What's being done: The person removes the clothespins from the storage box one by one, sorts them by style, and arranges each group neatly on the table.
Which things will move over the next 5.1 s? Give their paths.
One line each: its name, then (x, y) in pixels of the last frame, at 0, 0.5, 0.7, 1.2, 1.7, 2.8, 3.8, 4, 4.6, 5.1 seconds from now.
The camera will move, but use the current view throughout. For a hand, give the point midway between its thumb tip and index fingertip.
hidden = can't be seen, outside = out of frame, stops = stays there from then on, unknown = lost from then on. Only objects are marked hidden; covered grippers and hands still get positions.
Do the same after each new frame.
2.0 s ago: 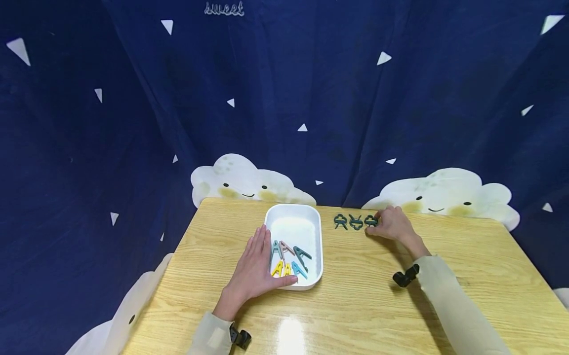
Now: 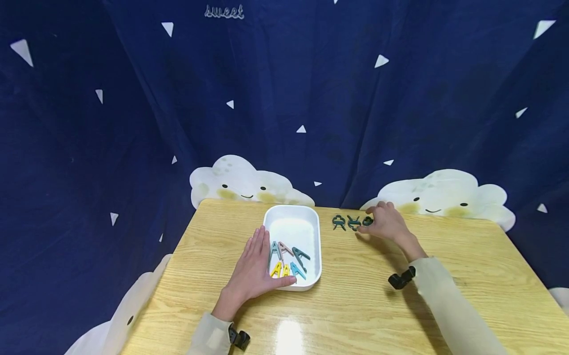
right hand: (365, 221) (353, 217) (347, 218) (330, 219) (315, 224) (290, 239) (286, 254) (287, 258) stops

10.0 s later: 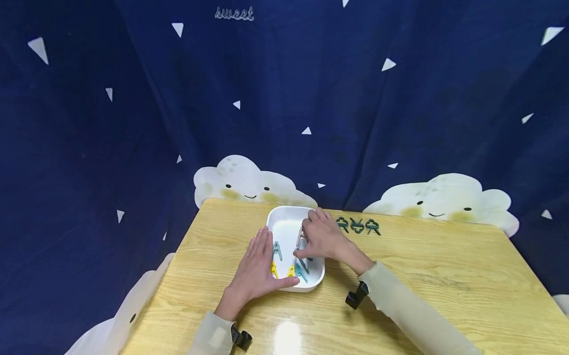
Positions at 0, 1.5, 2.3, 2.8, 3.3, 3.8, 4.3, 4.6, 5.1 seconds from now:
pink clothespin: (301, 238) (337, 229) (342, 237) stops
right hand: (304, 247) (336, 238) (344, 249) (345, 250) (344, 237) (331, 227) (311, 234) (299, 237) (283, 246)

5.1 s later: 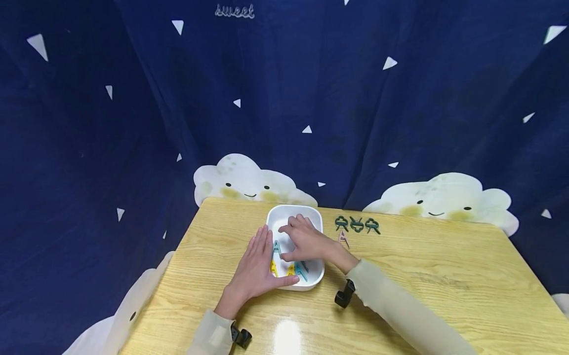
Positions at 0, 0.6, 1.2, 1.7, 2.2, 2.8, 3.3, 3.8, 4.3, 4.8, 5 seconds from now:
pale blue clothespin: (276, 248) (277, 251) (287, 251) (291, 245) (290, 246) (290, 247) (290, 245) (296, 240) (303, 235) (312, 230) (319, 229)
right hand: (283, 244) (278, 259) (288, 254) (290, 249) (291, 252) (291, 254) (291, 250) (295, 243) (302, 238) (312, 236) (317, 234)

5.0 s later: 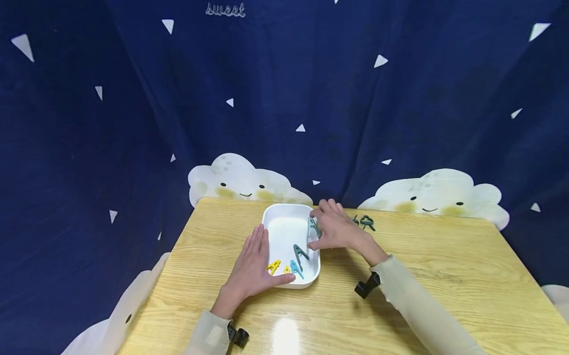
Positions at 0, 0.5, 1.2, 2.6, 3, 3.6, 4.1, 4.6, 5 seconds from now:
pale blue clothespin: (314, 227) (324, 226) (337, 228) (354, 235) stops
right hand: (312, 232) (323, 229) (338, 232) (355, 240) (355, 241) (346, 232) (324, 236) (303, 253) (301, 257)

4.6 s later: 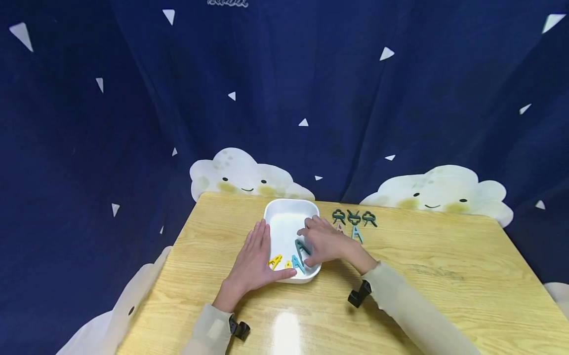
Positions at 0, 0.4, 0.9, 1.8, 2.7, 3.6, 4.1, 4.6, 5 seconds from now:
dark teal clothespin: (301, 249) (300, 247) (301, 245) (301, 244) (301, 244) (304, 238) (316, 229) (332, 230) (345, 231)
right hand: (304, 249) (303, 253) (304, 254) (303, 254) (302, 254) (302, 244) (314, 234) (331, 235) (345, 235)

